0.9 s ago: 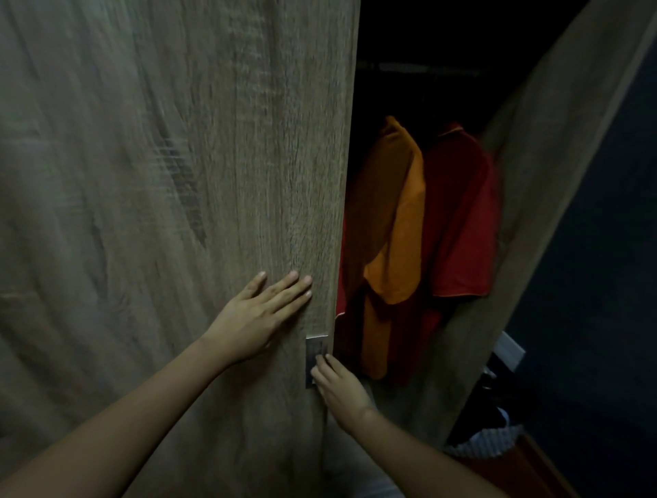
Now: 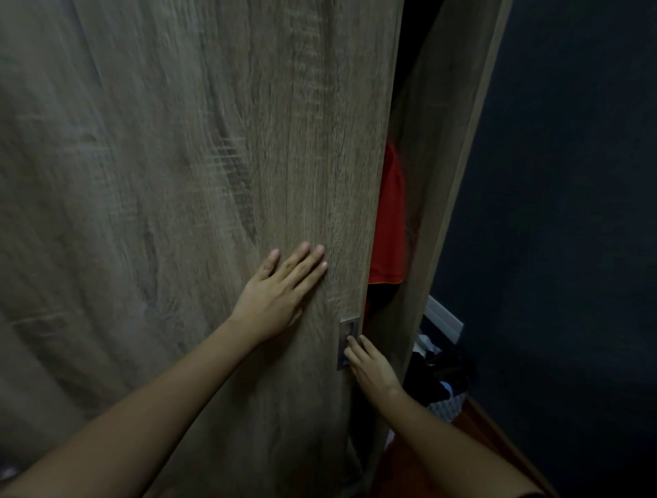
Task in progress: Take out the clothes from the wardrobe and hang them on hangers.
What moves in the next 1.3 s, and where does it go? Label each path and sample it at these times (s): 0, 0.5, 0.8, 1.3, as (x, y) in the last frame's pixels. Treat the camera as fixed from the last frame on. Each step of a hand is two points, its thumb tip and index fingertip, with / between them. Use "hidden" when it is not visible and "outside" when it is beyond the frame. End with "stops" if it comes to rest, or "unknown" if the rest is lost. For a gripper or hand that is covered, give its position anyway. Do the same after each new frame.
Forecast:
wooden sliding wardrobe door: (203, 244) (254, 237) (278, 233) (280, 234)
left hand: (303, 294)/(321, 256) (345, 287)/(363, 249) (363, 278)/(380, 251) (371, 276)/(389, 240)
right hand: (358, 376)/(339, 350) (394, 369)/(372, 339) (408, 365)/(389, 333) (407, 365)/(393, 331)

